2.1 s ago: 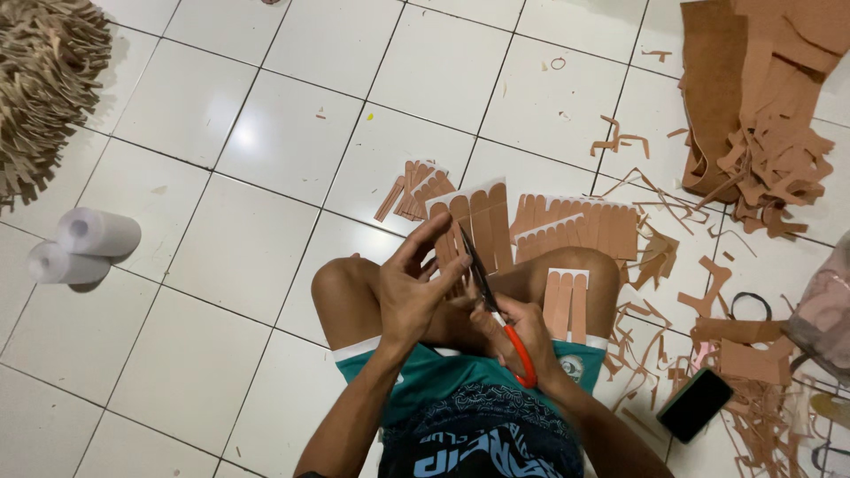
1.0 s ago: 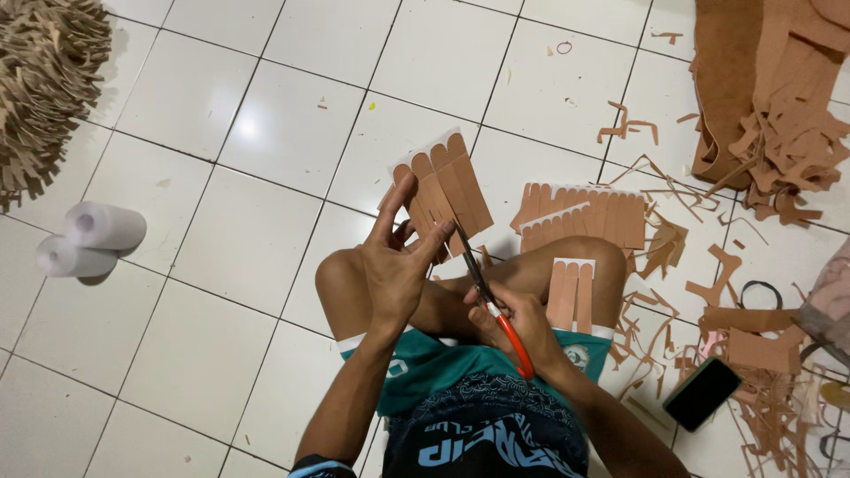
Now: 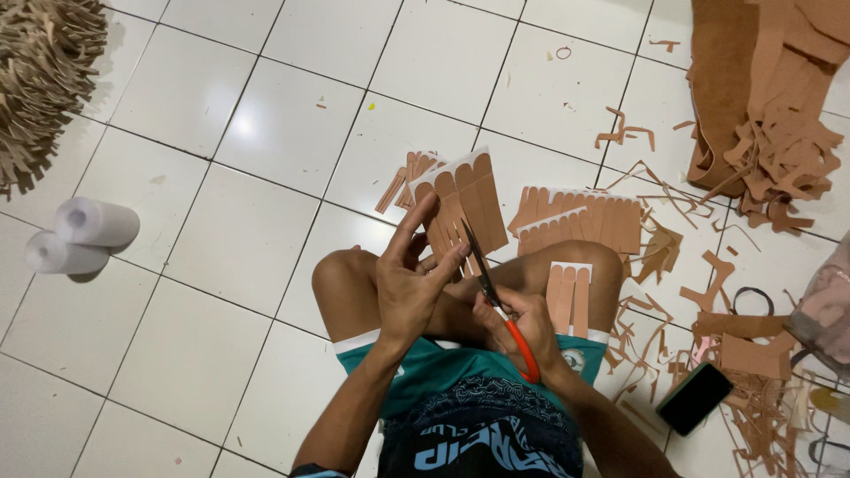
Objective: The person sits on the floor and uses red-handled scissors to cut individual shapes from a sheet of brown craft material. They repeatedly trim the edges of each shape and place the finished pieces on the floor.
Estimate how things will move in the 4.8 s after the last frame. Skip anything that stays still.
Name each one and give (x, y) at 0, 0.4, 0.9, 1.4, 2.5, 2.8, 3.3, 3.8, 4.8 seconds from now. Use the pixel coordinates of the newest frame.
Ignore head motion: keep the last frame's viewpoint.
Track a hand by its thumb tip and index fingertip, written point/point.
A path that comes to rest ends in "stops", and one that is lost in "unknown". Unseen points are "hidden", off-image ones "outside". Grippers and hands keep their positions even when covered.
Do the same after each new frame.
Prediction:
brown craft sheet with four rounded strips: (461, 212) (454, 217) (464, 231) (420, 198) (429, 199) (434, 202) (450, 220) (456, 227) (419, 204)
left hand: (463, 249)/(432, 195) (456, 240)/(431, 192) (463, 256)/(442, 206) (420, 203)/(403, 172) (447, 231)/(403, 175) (452, 237)/(411, 181) (463, 249)/(433, 194) (469, 256)/(440, 201) (441, 227)/(405, 175)

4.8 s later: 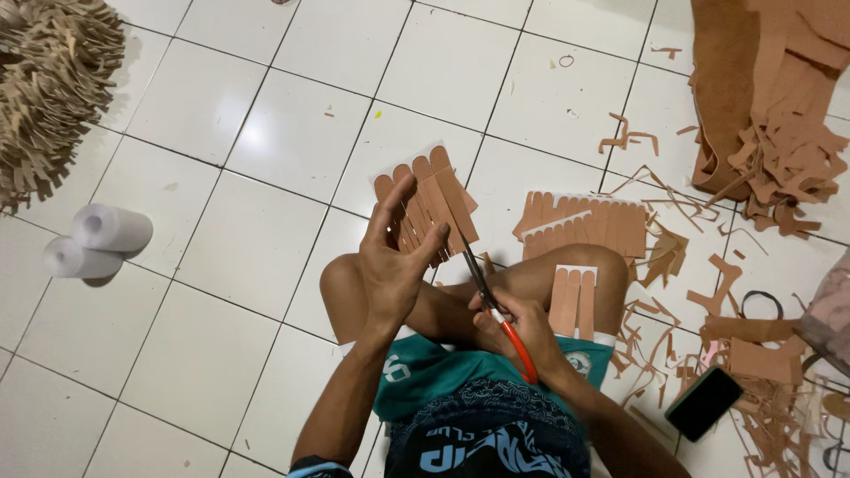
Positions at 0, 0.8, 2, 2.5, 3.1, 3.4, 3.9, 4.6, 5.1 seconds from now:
brown craft sheet with four rounded strips: (425, 207) (436, 211) (462, 231) (425, 207) (412, 209) (419, 208) (423, 210) (439, 228) (450, 233)
left hand: (446, 229)/(411, 179) (455, 232)/(422, 183) (479, 259)/(452, 205) (446, 222)/(417, 187) (446, 231)/(410, 186) (450, 233)/(415, 187) (455, 236)/(427, 192) (468, 251)/(445, 207) (480, 262)/(459, 218)

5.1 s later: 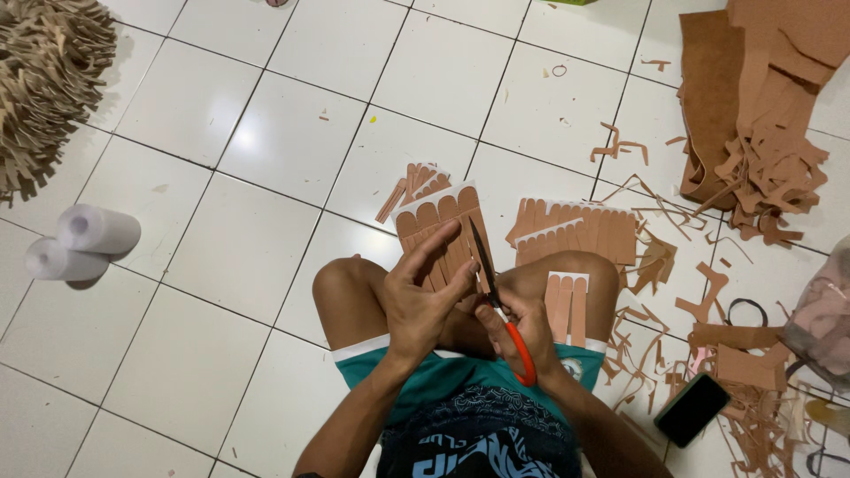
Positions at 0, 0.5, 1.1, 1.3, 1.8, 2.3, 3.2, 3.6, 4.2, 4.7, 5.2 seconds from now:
red-handled scissors: (499, 308) (522, 298) (522, 246) (521, 248) (496, 307) (503, 309) (507, 309) (512, 311) (553, 356) (516, 327) (501, 329)
brown craft sheet with four rounded strips: (445, 239) (418, 226) (446, 246) (439, 224) (415, 199) (424, 208) (439, 224) (494, 265) (468, 262) (458, 242) (442, 253)
left hand: (474, 268)/(454, 224) (451, 243)/(428, 210) (475, 285)/(470, 271) (466, 264)/(462, 242) (457, 236)/(447, 197) (463, 241)/(455, 201) (479, 260)/(467, 211) (458, 219)/(451, 197) (508, 260)/(483, 222) (462, 224)/(464, 230) (441, 242)/(443, 240)
right hand: (481, 310)/(474, 311) (494, 300)/(491, 296) (479, 256)/(488, 247) (488, 255)/(494, 235) (482, 311)/(474, 303) (486, 312)/(481, 312) (486, 311)/(487, 316) (498, 318)/(497, 324) (536, 348)/(528, 353) (500, 321)/(498, 336) (483, 329)/(478, 327)

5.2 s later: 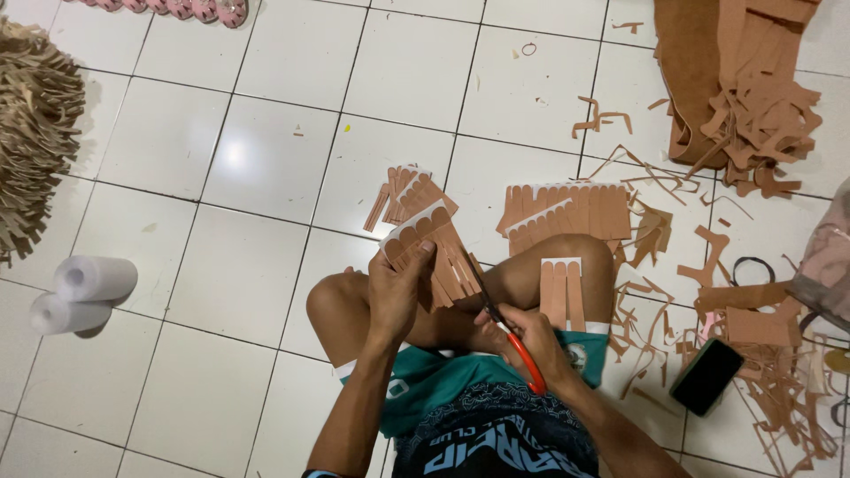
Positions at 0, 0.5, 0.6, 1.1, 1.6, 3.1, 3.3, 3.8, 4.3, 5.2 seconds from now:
red-handled scissors: (502, 323) (504, 316) (505, 315) (506, 318) (588, 348) (490, 323) (492, 322) (492, 322) (496, 322) (502, 319)
brown craft sheet with four rounded strips: (432, 256) (445, 264) (447, 264) (440, 258) (414, 209) stops
brown craft sheet with three rounded strips: (562, 292) (562, 292) (562, 292) (562, 292) (562, 292) (440, 222) (441, 223) (440, 221) (440, 222) (461, 238)
left hand: (428, 246)/(431, 242) (442, 252)/(446, 249) (444, 254)/(446, 250) (439, 239)/(438, 234) (494, 258)/(485, 235) (434, 256)/(412, 209) (434, 257)/(412, 209) (434, 255)/(412, 206) (435, 256)/(415, 208) (455, 266)/(438, 215)
right hand: (483, 326)/(480, 323) (487, 321)/(486, 318) (487, 321)/(487, 320) (491, 328)/(489, 326) (574, 335)/(561, 346) (474, 331)/(473, 323) (474, 332)/(476, 324) (479, 331)/(478, 327) (481, 329)/(481, 327) (481, 322)/(484, 323)

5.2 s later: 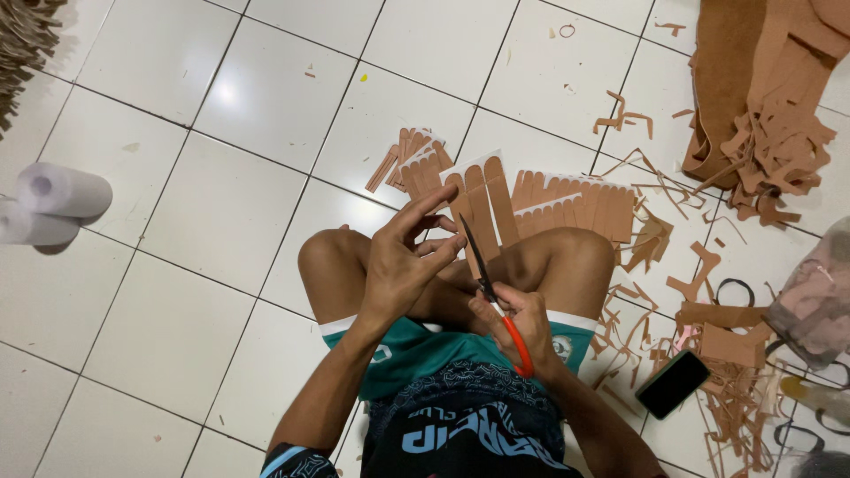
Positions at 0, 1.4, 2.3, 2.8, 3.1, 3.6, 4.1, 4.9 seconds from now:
brown craft sheet with three rounded strips: (481, 212) (451, 187) (476, 206) (488, 215) (485, 218) (425, 168) (437, 183) (453, 201)
left hand: (462, 242)/(453, 185) (443, 221)/(414, 161) (465, 236)/(443, 174) (472, 247)/(451, 186) (473, 246)/(452, 184) (422, 200)/(392, 157) (435, 217)/(408, 168) (455, 231)/(431, 177)

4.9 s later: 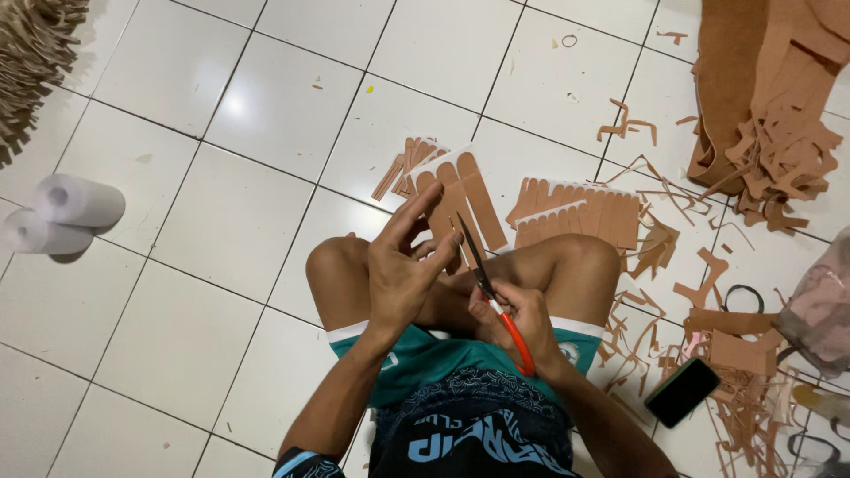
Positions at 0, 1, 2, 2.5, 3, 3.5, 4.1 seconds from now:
brown craft sheet with three rounded strips: (458, 208) (472, 224) (439, 192) (444, 197) (468, 218) (470, 222) (456, 213)
left hand: (460, 238)/(436, 184) (469, 246)/(450, 197) (449, 221)/(415, 167) (454, 226)/(419, 172) (474, 251)/(447, 194) (477, 255)/(451, 198) (452, 240)/(427, 198)

